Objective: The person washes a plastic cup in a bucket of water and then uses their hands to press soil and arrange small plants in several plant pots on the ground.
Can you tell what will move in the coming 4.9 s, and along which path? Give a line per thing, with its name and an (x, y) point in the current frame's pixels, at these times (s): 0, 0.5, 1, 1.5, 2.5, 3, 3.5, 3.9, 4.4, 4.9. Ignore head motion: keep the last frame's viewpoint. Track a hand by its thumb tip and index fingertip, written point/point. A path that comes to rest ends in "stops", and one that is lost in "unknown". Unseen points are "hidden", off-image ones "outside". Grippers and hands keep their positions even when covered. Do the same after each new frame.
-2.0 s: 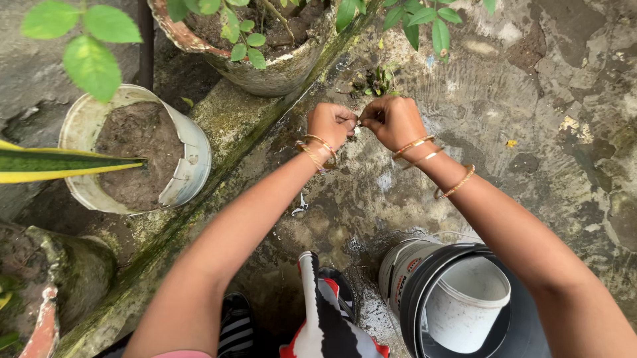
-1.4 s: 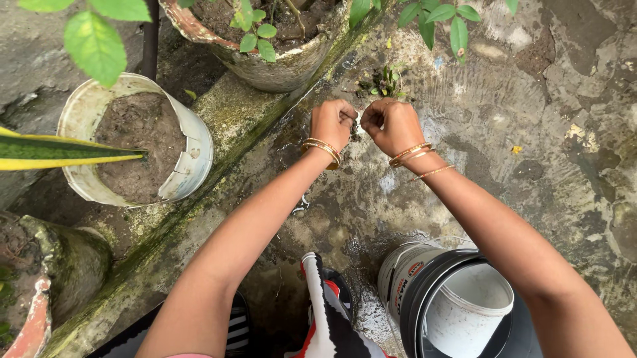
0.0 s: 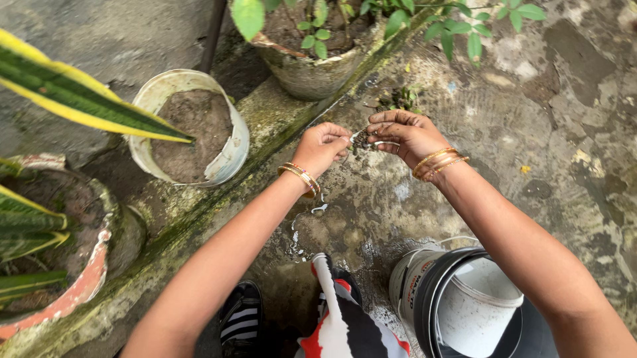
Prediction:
white plastic cup: (478, 307) (478, 307) (478, 307) (478, 307) (499, 301) (509, 319) (503, 332) (552, 322) (331, 209) (299, 204)
left hand: (347, 140)/(348, 137) (333, 157)/(337, 158) (375, 159)/(381, 170) (407, 213)/(403, 231) (502, 289)/(486, 277) (496, 277)/(478, 269) (481, 260)/(465, 255) (429, 219)/(426, 223) (301, 175)/(299, 176) (285, 193)/(293, 186)
right hand: (383, 128)/(376, 122) (385, 144)/(372, 143) (437, 157)/(423, 164) (470, 238)/(451, 246) (491, 301)/(506, 293) (463, 311)/(471, 292) (526, 353)/(543, 344) outside/(611, 357) (337, 217)/(346, 207) (288, 229)/(294, 220)

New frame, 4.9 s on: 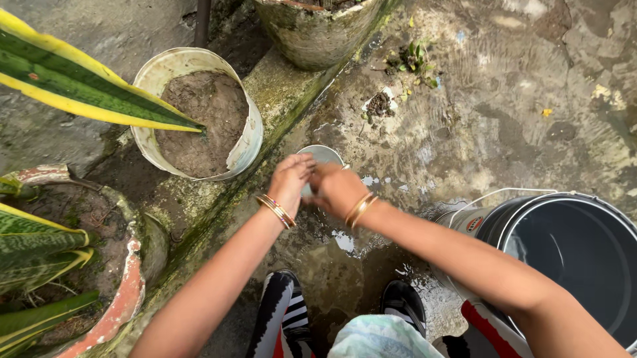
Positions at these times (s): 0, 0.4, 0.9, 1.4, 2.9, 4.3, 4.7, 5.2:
left hand: (304, 163)/(311, 156) (310, 156)/(327, 161) (316, 170)/(325, 169) (303, 146)/(322, 147) (303, 152)/(311, 152) (287, 156)/(292, 170) (274, 137)/(294, 135) (268, 135)/(317, 140)
right hand: (313, 198)/(318, 187) (302, 165)/(305, 168) (315, 159)/(306, 164) (327, 143)/(322, 154) (305, 161)/(309, 168) (302, 164)/(308, 173) (305, 140)/(293, 148) (277, 146)/(271, 133)

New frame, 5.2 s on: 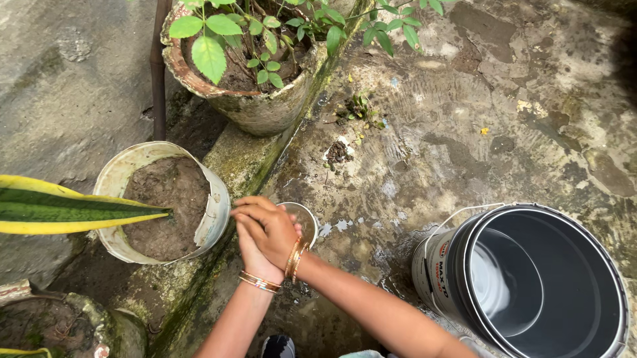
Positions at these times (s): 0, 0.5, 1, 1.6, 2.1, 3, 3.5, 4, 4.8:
white plastic cup: (294, 227) (294, 227) (294, 227) (283, 238) (267, 270) outside outside outside outside
left hand: (233, 212)/(281, 206) (269, 221)/(276, 216) (270, 246)/(278, 237) (285, 272)/(284, 260) (267, 283)/(261, 277) (223, 292)/(213, 286) (186, 309)/(174, 307) (168, 322)/(153, 319) (187, 270)/(171, 263)
right hand: (242, 223)/(233, 212) (271, 233)/(269, 224) (300, 241)/(298, 234) (311, 263)/(310, 246) (296, 272)/(287, 257) (238, 310)/(228, 204) (211, 309)/(162, 218) (196, 302)/(198, 262) (210, 250)/(218, 213)

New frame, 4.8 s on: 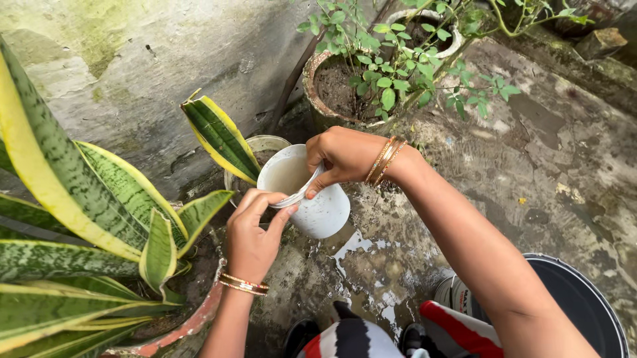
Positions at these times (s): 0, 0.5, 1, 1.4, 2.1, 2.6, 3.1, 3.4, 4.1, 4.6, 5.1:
white plastic cup: (304, 191) (314, 200) (319, 202) (321, 201) (324, 193) (325, 190) (319, 190) (319, 193) (311, 219) (283, 266) (248, 309)
left hand: (292, 208)/(284, 199) (295, 207)/(289, 200) (294, 206)/(287, 199) (293, 203)/(286, 197) (296, 194)/(289, 189) (298, 191)/(291, 186) (295, 190)/(288, 186) (294, 192)/(287, 187) (291, 238)/(283, 232) (267, 292)/(257, 285) (233, 340)/(219, 332)
right hand: (312, 199)/(319, 178) (312, 201)/(322, 172) (311, 200)/(319, 173) (308, 197)/(320, 172) (311, 186)/(316, 162) (309, 184)/(320, 163) (307, 184)/(314, 159) (306, 186)/(314, 163) (315, 227)/(316, 202) (290, 276)/(291, 246) (248, 324)/(250, 285)

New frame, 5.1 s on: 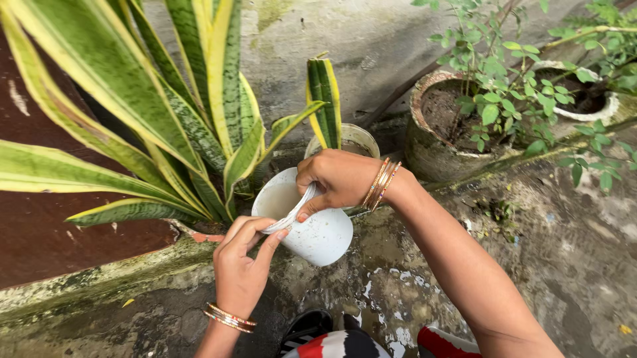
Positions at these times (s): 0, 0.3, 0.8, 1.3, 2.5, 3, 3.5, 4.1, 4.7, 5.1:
white plastic cup: (304, 218) (290, 217) (292, 216) (298, 208) (303, 210) (305, 208) (307, 202) (311, 205) (321, 196) (330, 200)
left hand: (282, 233)/(275, 222) (263, 230)/(256, 221) (262, 226)/(258, 220) (260, 214)/(258, 208) (264, 213)/(266, 206) (268, 212)/(268, 206) (273, 211)/(271, 202) (269, 212)/(267, 203) (294, 210)/(291, 202) (303, 215)/(300, 206)
right hand: (302, 225)/(315, 200) (282, 222)/(295, 194) (279, 216)/(295, 192) (277, 203)/(292, 180) (277, 201)/(290, 184) (280, 202)/(293, 181) (287, 199)/(300, 178) (277, 201)/(289, 178) (311, 200)/(319, 177) (318, 205)/(323, 181)

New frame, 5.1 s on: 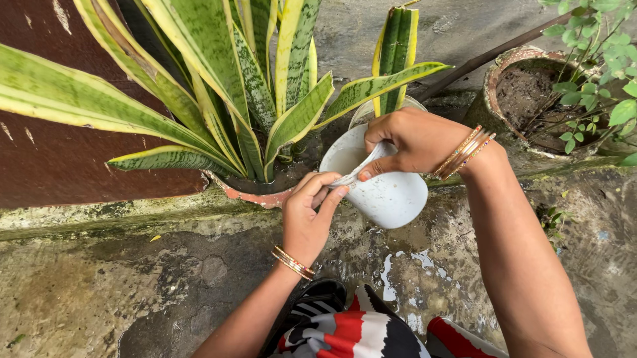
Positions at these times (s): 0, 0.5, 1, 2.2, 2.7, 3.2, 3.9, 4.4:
white plastic cup: (376, 179) (367, 170) (386, 173) (465, 197) (518, 220) (510, 155) (502, 119) (497, 108)
left hand: (344, 190)/(341, 179) (342, 183)/(341, 170) (369, 183)/(367, 170) (452, 199)/(454, 187) (500, 207)/(502, 194) (508, 122)/(509, 110) (518, 81)/(527, 57) (493, 113)/(487, 74)
right hand: (364, 181)/(374, 156) (369, 174)/(378, 155) (403, 187)/(404, 168) (481, 210)/(491, 197) (530, 223)/(551, 218) (520, 137)/(544, 139) (527, 90)/(540, 105) (533, 78)/(541, 95)

